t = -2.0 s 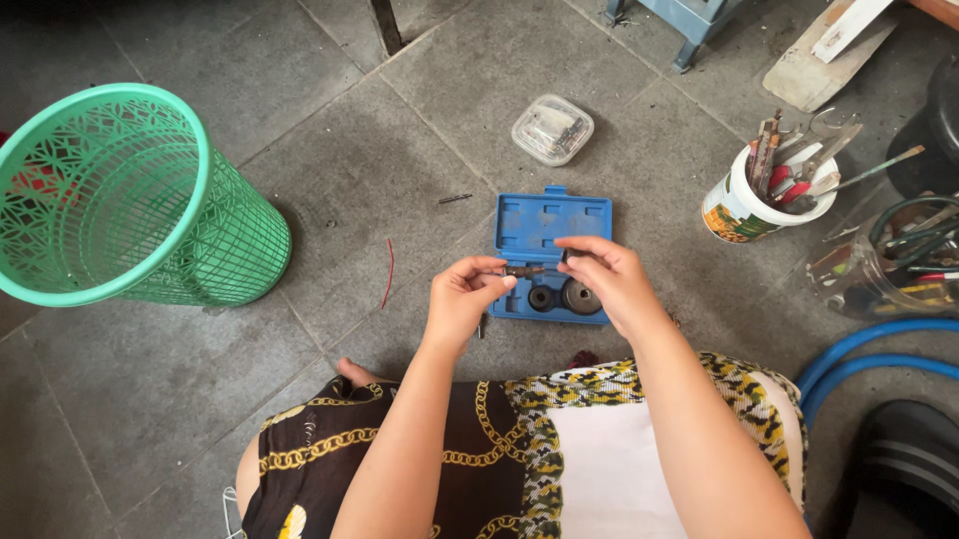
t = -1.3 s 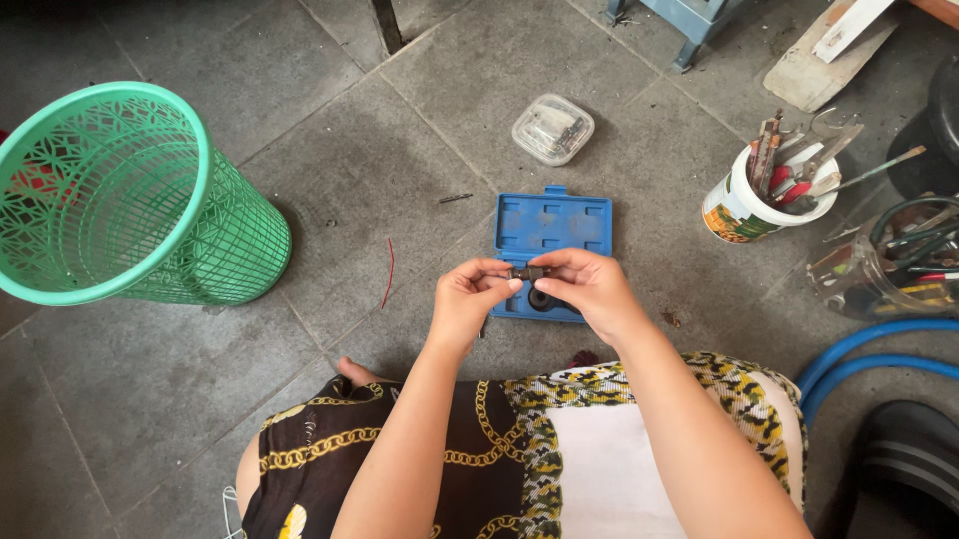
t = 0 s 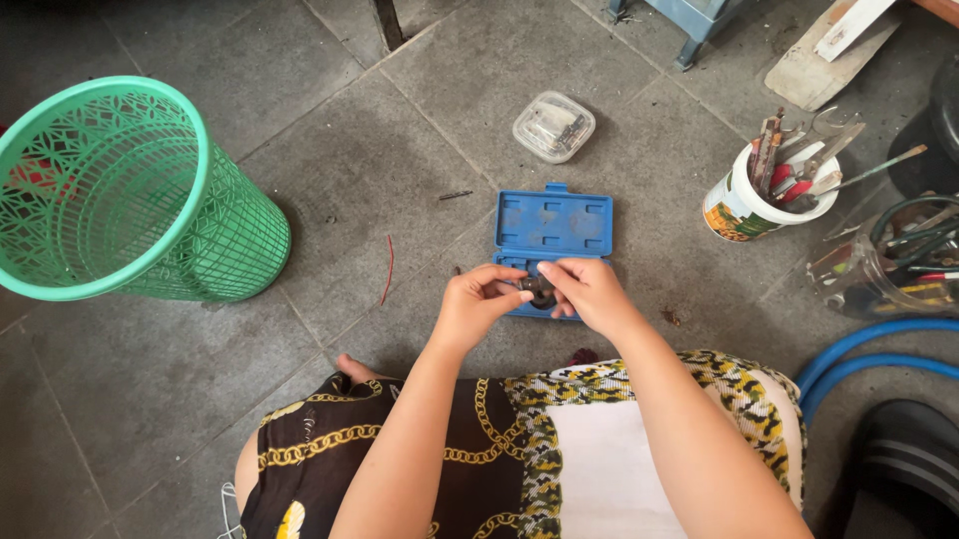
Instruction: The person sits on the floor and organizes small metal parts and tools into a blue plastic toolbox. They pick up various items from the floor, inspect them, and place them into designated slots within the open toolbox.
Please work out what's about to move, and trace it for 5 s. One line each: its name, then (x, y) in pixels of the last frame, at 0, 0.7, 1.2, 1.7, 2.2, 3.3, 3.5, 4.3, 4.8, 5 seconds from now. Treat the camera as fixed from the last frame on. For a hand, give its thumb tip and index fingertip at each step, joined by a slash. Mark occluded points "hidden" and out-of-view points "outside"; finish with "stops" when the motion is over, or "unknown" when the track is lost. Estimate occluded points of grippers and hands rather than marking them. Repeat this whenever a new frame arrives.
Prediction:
short dark metal arbor: (523, 283) (523, 284) (522, 279) (521, 281) (522, 290) (477, 323) stops
dark metal hex nut: (541, 284) (542, 284) (540, 277) (538, 280) (543, 292) (516, 344) (515, 343) (520, 344) stops
long dark metal arbor: hidden hidden hidden hidden hidden hidden hidden (443, 280) (469, 258) (474, 249)
large dark metal hex nut: hidden hidden hidden hidden hidden (461, 331) (461, 331) (485, 291) (502, 263) (510, 250)
left hand: (526, 297)/(523, 276) (525, 297)/(522, 278) (520, 292)/(518, 273) (520, 293)/(517, 278) (527, 303)/(526, 283) (430, 321)/(423, 318) (429, 328)/(422, 319) (433, 280)/(425, 277) (457, 263)/(456, 254) (459, 257)/(460, 248)
right hand: (545, 269)/(542, 285) (558, 260)/(547, 279) (583, 240)/(541, 257) (545, 287)/(539, 270) (547, 264)/(545, 293) (527, 353)/(519, 338) (525, 353)/(517, 337) (476, 347)/(465, 341) (476, 308)/(473, 292) (514, 251)/(506, 243)

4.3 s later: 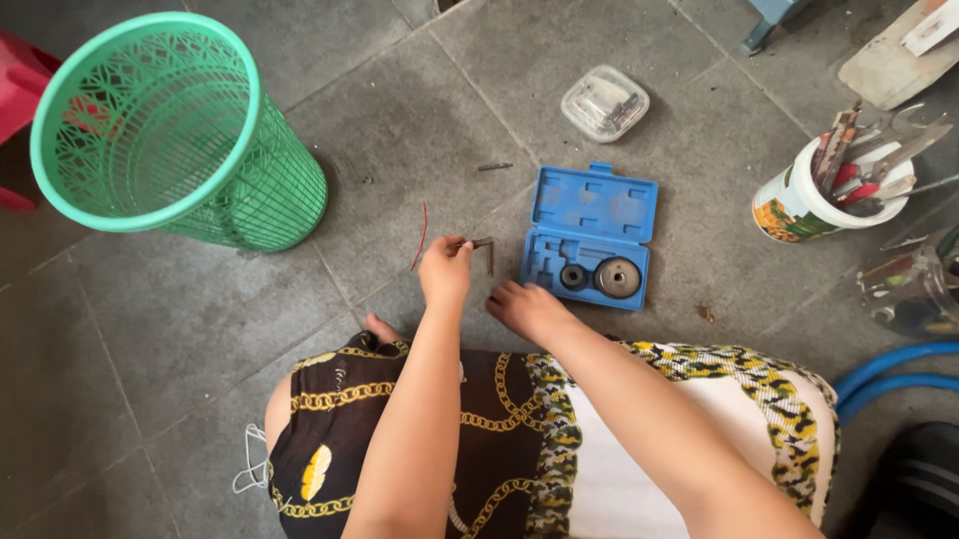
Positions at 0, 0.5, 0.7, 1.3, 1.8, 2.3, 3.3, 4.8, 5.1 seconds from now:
long dark metal arbor: (478, 244) (510, 223) (516, 214) (530, 216) (522, 218) (523, 219) (519, 217) (530, 234) (531, 236)
large dark metal hex nut: (520, 259) (542, 231) (552, 219) (555, 205) (530, 216) (539, 220) (533, 212) (542, 234) (541, 237)
left hand: (468, 243)/(461, 239) (497, 227)/(496, 218) (501, 221)/(501, 212) (516, 222)/(516, 214) (515, 224)/(514, 212) (515, 231)/(513, 212) (516, 230)/(513, 211) (531, 248)/(529, 231) (530, 246)/(528, 230)
right hand: (505, 315)/(494, 307) (510, 275)/(508, 259) (556, 220)/(548, 211) (568, 201)/(560, 197) (534, 230)/(530, 206) (539, 234)/(540, 210) (539, 223)/(535, 200) (551, 218)/(546, 232) (547, 236)/(545, 248)

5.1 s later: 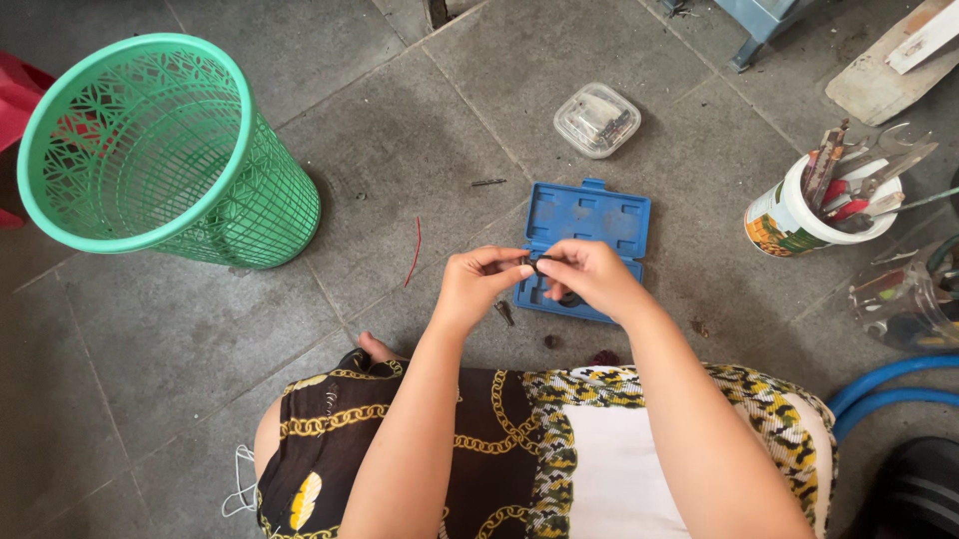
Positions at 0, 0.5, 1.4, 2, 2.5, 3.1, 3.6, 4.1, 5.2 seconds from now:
right hand: (546, 263)/(543, 274) (548, 246)/(543, 271) (561, 252)/(551, 253) (553, 258)/(544, 272) (558, 275)/(553, 267) (561, 273)/(556, 255) (557, 255)/(551, 264) (549, 276)/(545, 265) (554, 273)/(546, 269)

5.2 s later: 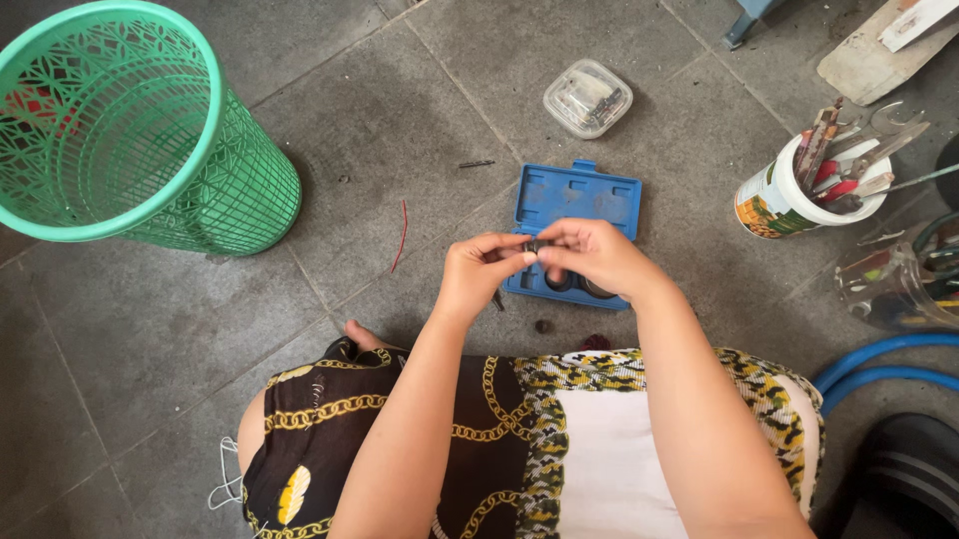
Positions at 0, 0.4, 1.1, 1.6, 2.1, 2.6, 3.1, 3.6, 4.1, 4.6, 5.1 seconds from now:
short dark metal arbor: (499, 301) (499, 301) (499, 301) (499, 301) (499, 301) (499, 301) (499, 301) (499, 301) (499, 301) (496, 274) (493, 246)
dark metal hex nut: (542, 325) (542, 325) (542, 325) (542, 325) (542, 325) (542, 325) (542, 325) (542, 325) (542, 325) (540, 288) (537, 250)
long dark metal arbor: (532, 246) (534, 247) (560, 244) (557, 246) (553, 245) (551, 246) (549, 247) (547, 249) (544, 245) (544, 245) hidden
left hand: (530, 260)/(528, 241) (534, 261)/(530, 239) (520, 243)/(509, 222) (524, 244)/(514, 224) (526, 245)/(518, 228) (526, 244)/(518, 229) (526, 245)/(519, 230) (522, 244)/(517, 231) (489, 266)/(487, 260) (498, 302)/(482, 288) (494, 244)/(487, 226)
right hand: (546, 254)/(538, 250) (548, 248)/(541, 245) (560, 253)/(565, 235) (553, 255)/(563, 241) (552, 253)/(554, 230) (554, 247)/(563, 235) (556, 257)/(559, 245) (582, 233)/(582, 221) (544, 292)/(543, 292) (535, 312)/(530, 311) (543, 245)/(535, 240)

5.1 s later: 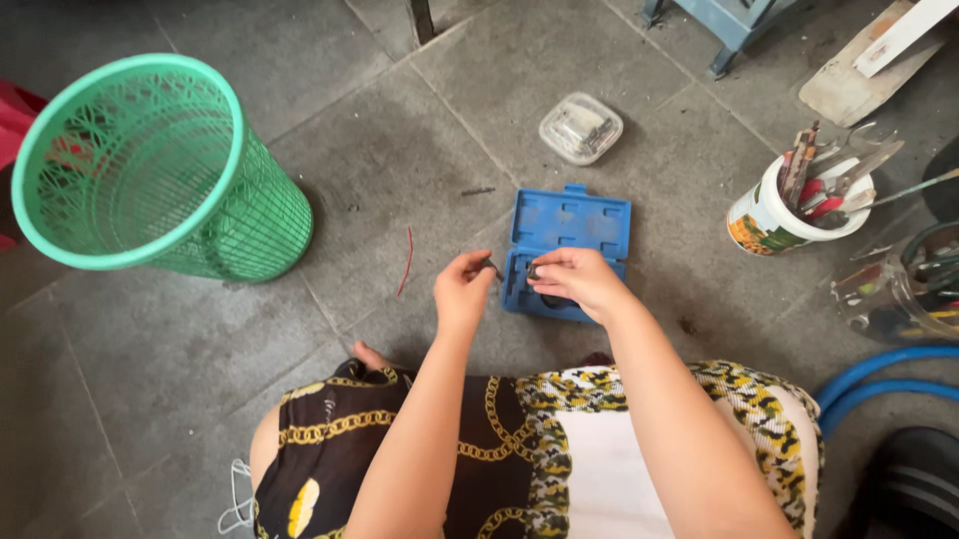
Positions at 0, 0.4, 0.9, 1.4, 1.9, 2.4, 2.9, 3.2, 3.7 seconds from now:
short dark metal arbor: (490, 268) (516, 248) stops
dark metal hex nut: (533, 273) (538, 245) (528, 249) stops
left hand: (495, 269)/(489, 252) (506, 260)/(502, 241) (514, 266)/(510, 247) (511, 260)/(512, 250) (512, 259)/(515, 252) (512, 257)/(515, 266) (512, 259)/(516, 257) stops
right hand: (541, 269)/(534, 264) (544, 249)/(537, 235) (534, 261)/(530, 241) (534, 261)/(528, 240) (531, 268)/(524, 247) (530, 270)/(523, 249) (529, 269)/(522, 249) (533, 259)/(527, 240) (535, 257)/(530, 244)

